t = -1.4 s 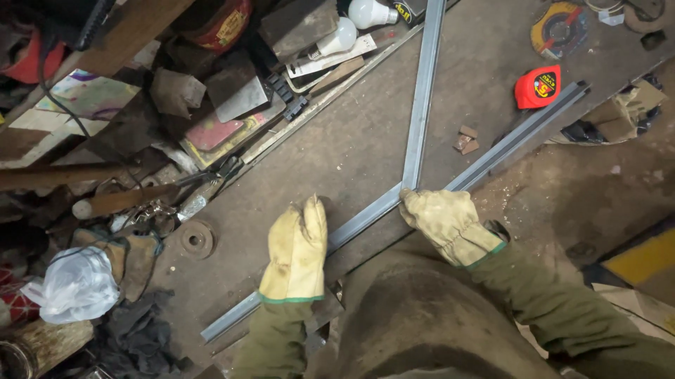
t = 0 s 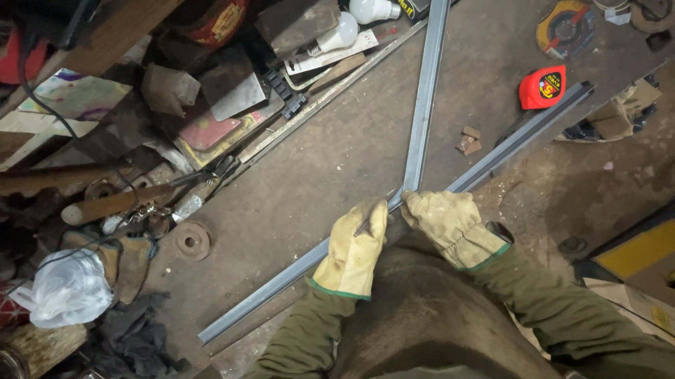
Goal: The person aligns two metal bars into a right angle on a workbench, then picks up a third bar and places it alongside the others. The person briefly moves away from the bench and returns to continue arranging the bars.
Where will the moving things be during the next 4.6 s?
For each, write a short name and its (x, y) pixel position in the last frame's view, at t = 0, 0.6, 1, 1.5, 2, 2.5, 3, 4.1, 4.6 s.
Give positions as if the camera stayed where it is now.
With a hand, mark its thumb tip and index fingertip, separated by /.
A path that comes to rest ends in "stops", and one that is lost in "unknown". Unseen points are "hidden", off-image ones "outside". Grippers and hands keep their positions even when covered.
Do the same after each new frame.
left hand: (384, 209)/(385, 204) (384, 208)/(386, 206) (374, 207)/(382, 205) (377, 212)/(384, 212) (377, 215)/(386, 223) (390, 169)/(387, 189) (385, 167)/(391, 161) (383, 222)/(387, 220) (389, 165)/(379, 183)
right hand: (413, 211)/(414, 209) (416, 214)/(414, 211) (413, 212)/(414, 212) (413, 214)/(408, 197) (416, 212)/(405, 194) (414, 211)/(409, 197) (416, 211)/(414, 212) (409, 215)/(408, 200) (404, 215)/(407, 198)

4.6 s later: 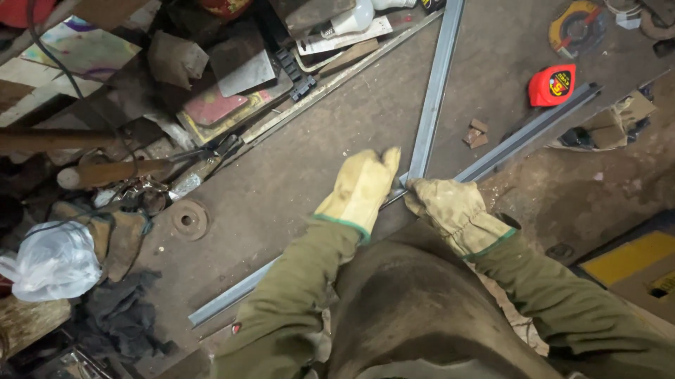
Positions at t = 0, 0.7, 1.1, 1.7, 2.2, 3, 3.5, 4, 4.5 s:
grey steel angle bar: (302, 248) (308, 250) (310, 248) (305, 267) (311, 299) (367, 310) (372, 311) (380, 294) (530, 268)
thin metal rod: (391, 201) (342, 127) (342, 127) (342, 127) (342, 127) (342, 127) (342, 127) (342, 127) hidden
left hand: (394, 150)/(382, 168) (355, 224)/(317, 192) (347, 234)/(341, 219) (328, 264)/(321, 255) (326, 301)/(315, 281) (373, 288)/(384, 297) (378, 288)/(390, 295) (393, 281)/(406, 286) (527, 267)/(553, 255)
right hand: (408, 201)/(411, 184) (416, 196)/(424, 174) (424, 136)/(439, 142) (410, 244)/(403, 196) (420, 293)/(420, 251) (501, 301)/(495, 289) (498, 309)/(500, 306) (494, 309)/(500, 315) (544, 288)/(550, 290)

